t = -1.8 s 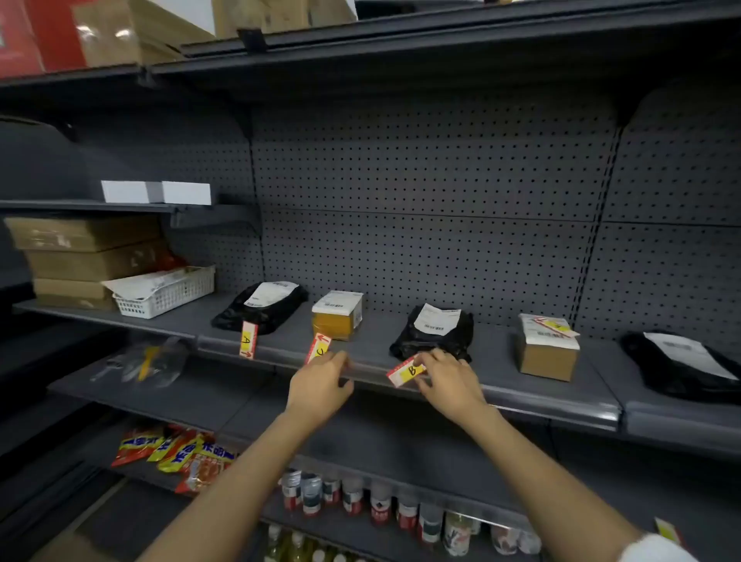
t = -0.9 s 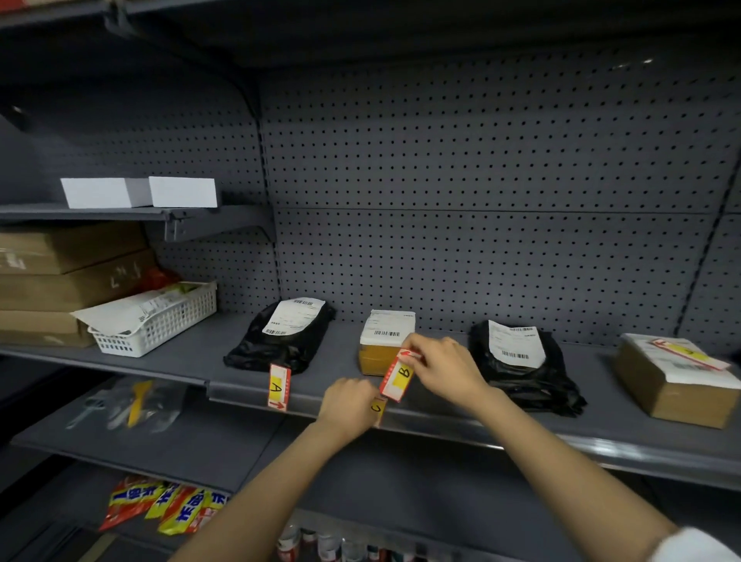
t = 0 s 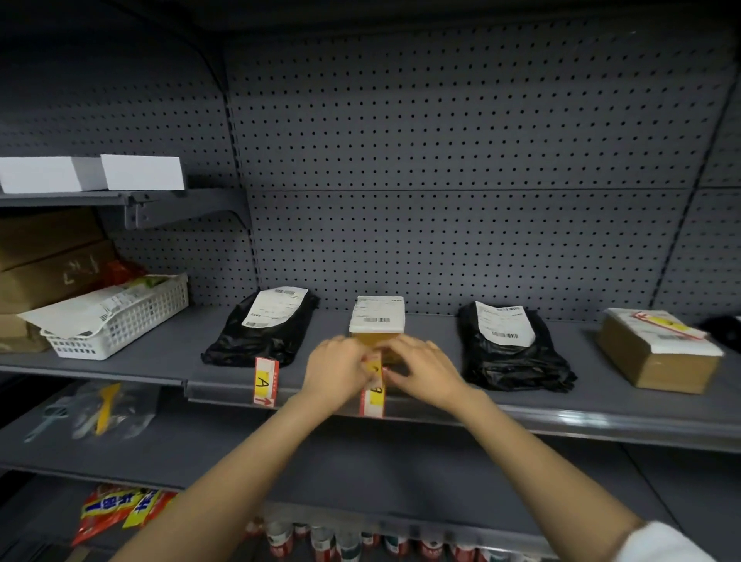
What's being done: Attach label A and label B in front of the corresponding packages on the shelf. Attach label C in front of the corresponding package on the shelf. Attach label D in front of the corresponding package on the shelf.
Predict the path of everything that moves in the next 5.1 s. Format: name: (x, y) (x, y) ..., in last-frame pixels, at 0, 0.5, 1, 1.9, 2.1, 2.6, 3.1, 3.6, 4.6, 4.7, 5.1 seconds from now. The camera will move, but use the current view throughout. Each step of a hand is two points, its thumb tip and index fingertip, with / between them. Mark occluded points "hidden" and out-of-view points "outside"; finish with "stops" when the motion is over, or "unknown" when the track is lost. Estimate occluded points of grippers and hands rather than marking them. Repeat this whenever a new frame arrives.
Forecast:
red and yellow label C: (373, 366) (563, 358) (579, 390) (545, 403) stops
red and yellow label D: hidden outside outside outside outside outside outside outside (716, 421) (712, 419) (712, 414)
left hand: (372, 369)/(370, 361) (545, 423)/(536, 379) (527, 454)/(536, 423) (611, 443)/(603, 404) outside outside outside outside (701, 447)/(697, 443) (717, 431)/(698, 432) (713, 349)/(707, 345)
right hand: (385, 373)/(375, 348) (572, 358)/(573, 348) (592, 375)/(585, 376) (646, 417)/(632, 403) outside/(740, 469) outside outside outside (729, 394)/(723, 394) (725, 397)/(716, 399) (694, 320)/(696, 323)

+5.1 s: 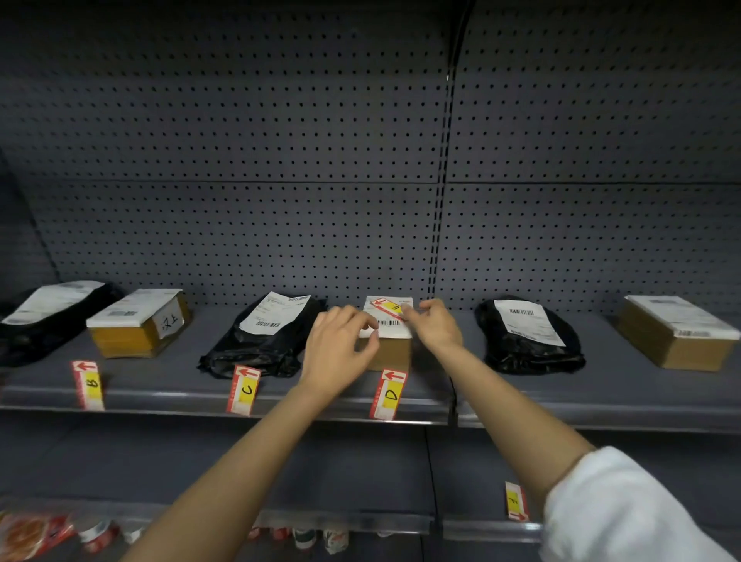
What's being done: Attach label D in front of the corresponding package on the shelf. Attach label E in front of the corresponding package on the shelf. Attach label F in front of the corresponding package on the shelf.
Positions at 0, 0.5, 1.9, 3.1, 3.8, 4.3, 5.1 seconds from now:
red and yellow label E: (390, 307) (475, 311) (579, 398) stops
red and yellow label F: (515, 501) (515, 501) (515, 501) (536, 521) outside outside outside
left hand: (372, 333)/(371, 329) (489, 362)/(484, 354) (556, 446)/(551, 419) (545, 528)/(537, 517) outside (714, 446)/(728, 429) (525, 453)/(524, 440)
right hand: (403, 306)/(420, 308) (498, 313)/(494, 313) (593, 384)/(580, 365) (546, 528)/(533, 523) outside outside (553, 413)/(530, 406)

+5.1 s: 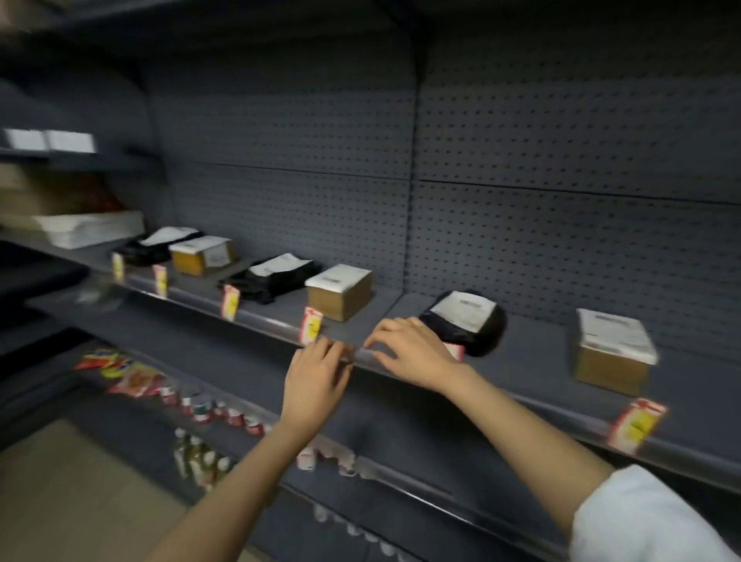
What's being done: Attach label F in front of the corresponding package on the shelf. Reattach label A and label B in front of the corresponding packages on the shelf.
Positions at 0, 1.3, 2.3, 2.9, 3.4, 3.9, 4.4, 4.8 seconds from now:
red and yellow label A: (118, 267) (118, 267) (106, 276) stops
left hand: (345, 371)/(345, 360) (88, 271)/(90, 257) (93, 266)/(93, 266) (93, 263)/(93, 256) (140, 282)/(143, 272) (151, 278)/(152, 275) (143, 279)/(146, 277) (141, 280)/(145, 278)
right hand: (375, 350)/(365, 343) (115, 263)/(111, 258) (100, 269)/(103, 263) (106, 273)/(106, 265) (153, 270)/(161, 270) (157, 283)/(164, 284) stops

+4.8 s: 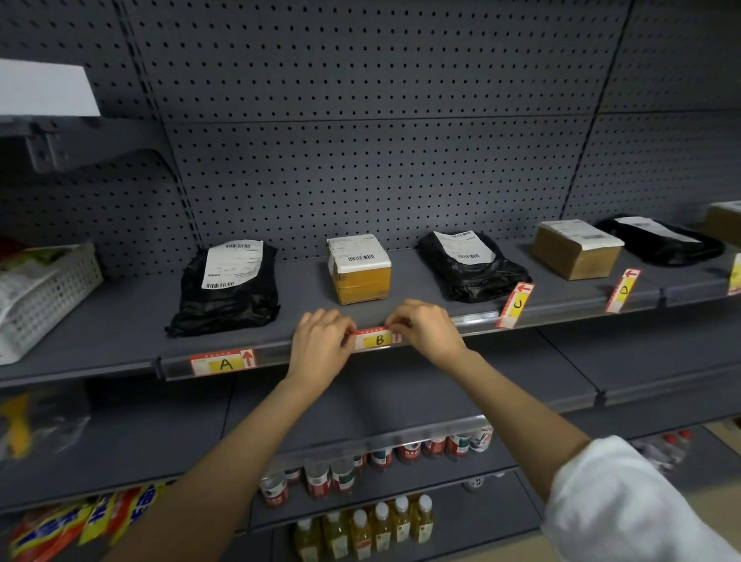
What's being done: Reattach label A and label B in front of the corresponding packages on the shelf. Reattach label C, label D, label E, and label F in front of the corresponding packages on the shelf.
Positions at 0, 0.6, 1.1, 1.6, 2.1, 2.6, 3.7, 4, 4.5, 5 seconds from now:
red and yellow label B: (375, 340) (396, 338) (396, 338) (396, 338) (396, 338) (396, 338) (396, 338) hidden hidden hidden
red and yellow label C: (515, 305) (515, 305) (519, 310) (505, 319) (497, 322) (485, 324) stops
red and yellow label D: (623, 291) (623, 291) (623, 291) (623, 291) (623, 291) (620, 298) (589, 308) (578, 311) stops
red and yellow label E: (735, 273) (735, 273) (735, 273) (735, 273) (735, 273) (735, 273) (735, 273) (735, 273) (736, 274) (710, 286)
left hand: (350, 332)/(350, 328) (401, 325)/(398, 316) (506, 315)/(500, 303) (511, 320)/(504, 309) (500, 323)/(496, 309) (586, 305)/(583, 296) (620, 305)/(612, 290) (698, 285)/(691, 271) outside (713, 276)/(718, 275)
right hand: (392, 328)/(388, 325) (431, 312)/(423, 306) (533, 294)/(522, 289) (539, 302)/(529, 305) (537, 309)/(525, 309) (647, 292)/(629, 275) (652, 300)/(637, 290) (725, 298)/(712, 281) outside (740, 276)/(732, 268)

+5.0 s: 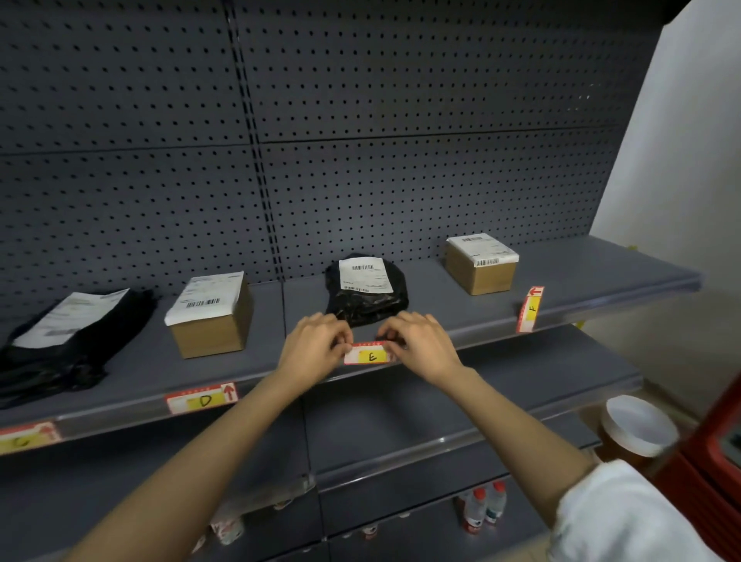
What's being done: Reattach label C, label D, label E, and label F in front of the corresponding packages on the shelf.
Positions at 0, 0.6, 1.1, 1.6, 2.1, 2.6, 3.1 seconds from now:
left hand: (348, 346)/(348, 346) (358, 347)/(358, 347) (477, 318)/(474, 305) (535, 307)/(532, 307) (520, 310)/(516, 309) (518, 329)/(512, 313) (510, 336)/(508, 327)
right hand: (385, 343)/(381, 333) (406, 344)/(399, 342) (509, 321)/(504, 311) (548, 296)/(538, 291) (558, 302)/(556, 303) (551, 304)/(550, 302) (557, 294)/(559, 293)

